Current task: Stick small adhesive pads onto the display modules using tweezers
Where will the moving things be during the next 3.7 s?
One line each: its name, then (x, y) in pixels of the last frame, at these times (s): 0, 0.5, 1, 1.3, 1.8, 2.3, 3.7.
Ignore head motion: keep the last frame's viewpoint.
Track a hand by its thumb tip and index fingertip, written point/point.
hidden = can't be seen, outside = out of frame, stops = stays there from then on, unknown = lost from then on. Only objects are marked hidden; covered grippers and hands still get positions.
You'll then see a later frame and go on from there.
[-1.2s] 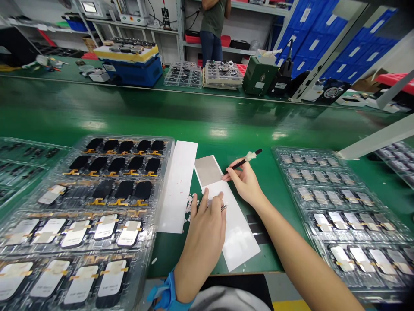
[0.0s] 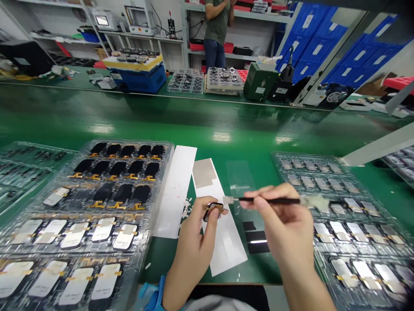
black tweezers with taped end: (285, 201) (275, 217) (273, 218) (271, 218) (270, 217) (269, 216) (265, 224)
display module with orange flex cable: (214, 210) (218, 217) (218, 219) (218, 219) (218, 219) (218, 221) hidden
small gray adhesive pad: (228, 200) (222, 217) (221, 218) (221, 219) (221, 219) (221, 220) hidden
left hand: (215, 208)/(218, 206) (214, 208)/(215, 208) (213, 208)/(216, 210) (212, 208)/(217, 213) (213, 208)/(218, 213) (212, 212)/(217, 215) (79, 193)/(89, 191)
right hand: (255, 196)/(260, 198) (247, 210)/(254, 213) (246, 213)/(254, 216) (244, 213)/(252, 215) (244, 212)/(251, 214) (244, 211)/(251, 214) (244, 219)/(254, 221)

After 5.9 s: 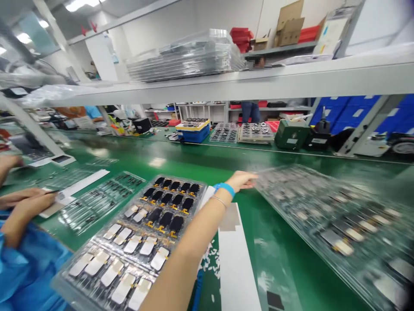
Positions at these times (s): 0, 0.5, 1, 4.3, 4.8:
black tweezers with taped end: hidden (333, 181) (317, 187) hidden hidden
clear tray full of display modules: (340, 225) (275, 172) (269, 176) (254, 176) (236, 175)
display module with orange flex cable: (154, 217) (154, 217) (154, 217) (154, 217) (161, 226)
left hand: (259, 170)/(258, 169) (235, 169)/(231, 168) (234, 178)/(229, 176) (270, 193)/(267, 184) (162, 216)/(158, 213)

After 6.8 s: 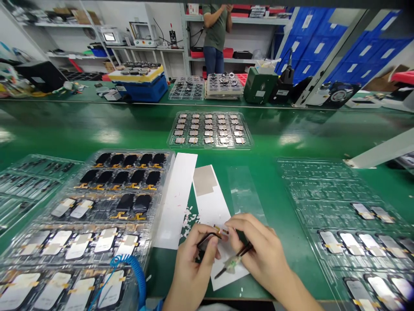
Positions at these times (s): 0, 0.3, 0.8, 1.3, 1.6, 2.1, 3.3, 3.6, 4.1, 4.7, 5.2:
black tweezers with taped end: (237, 258) (224, 261) (227, 264) (233, 234) (239, 223) (241, 228) (237, 219) (247, 219) (247, 282) (246, 230) (248, 227)
display module with orange flex cable: (208, 244) (207, 241) (206, 244) (196, 240) (206, 246) (207, 246) (211, 240) (203, 238) (204, 246) (208, 250) (211, 248)
left hand: (215, 234)/(217, 237) (213, 234)/(216, 235) (216, 236)/(218, 234) (199, 231)/(198, 234) (210, 238)/(208, 242) (212, 240)/(209, 241) (214, 236)/(212, 238) (204, 227)/(204, 237) (206, 235)/(208, 240) (208, 242)/(209, 246) (216, 244)/(214, 245)
right hand: (232, 230)/(224, 229) (227, 234)/(216, 230) (227, 235)/(216, 231) (232, 222)/(235, 231) (213, 232)/(219, 239) (215, 238)/(218, 247) (223, 220)/(224, 233) (236, 219)/(227, 226) (224, 250)/(220, 255) (216, 246)/(219, 250) (218, 246)/(224, 248)

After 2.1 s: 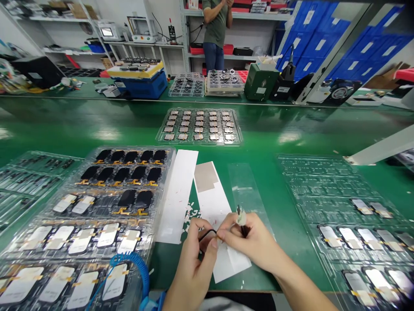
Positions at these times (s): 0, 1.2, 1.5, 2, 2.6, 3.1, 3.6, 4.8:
black tweezers with taped end: (243, 223) (238, 214) (249, 214) (249, 274) (248, 224) (249, 221) (246, 222) (232, 173)
display module with orange flex cable: (208, 240) (212, 235) (205, 232) (206, 240) (210, 244) (213, 242) (214, 240) (217, 209)
left hand: (214, 234)/(211, 235) (216, 230)/(213, 232) (206, 222)/(206, 232) (208, 229)/(210, 234) (210, 237)/(210, 240) (218, 238)/(216, 239) (219, 238)/(215, 237) (216, 212)/(220, 207)
right hand: (216, 232)/(220, 241) (225, 214)/(226, 227) (238, 213)/(229, 221) (226, 243)/(222, 249) (218, 240)/(221, 244) (220, 240)/(226, 242) (222, 229)/(227, 237) (216, 177)/(221, 177)

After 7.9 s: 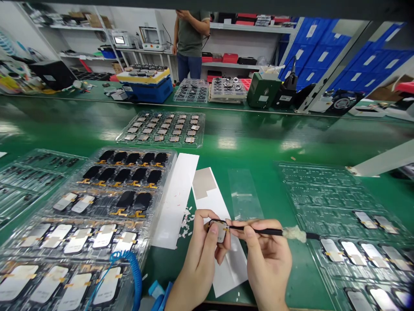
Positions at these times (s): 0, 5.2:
display module with orange flex cable: (218, 231) (181, 241)
left hand: (213, 220)/(218, 224) (179, 237)/(189, 232)

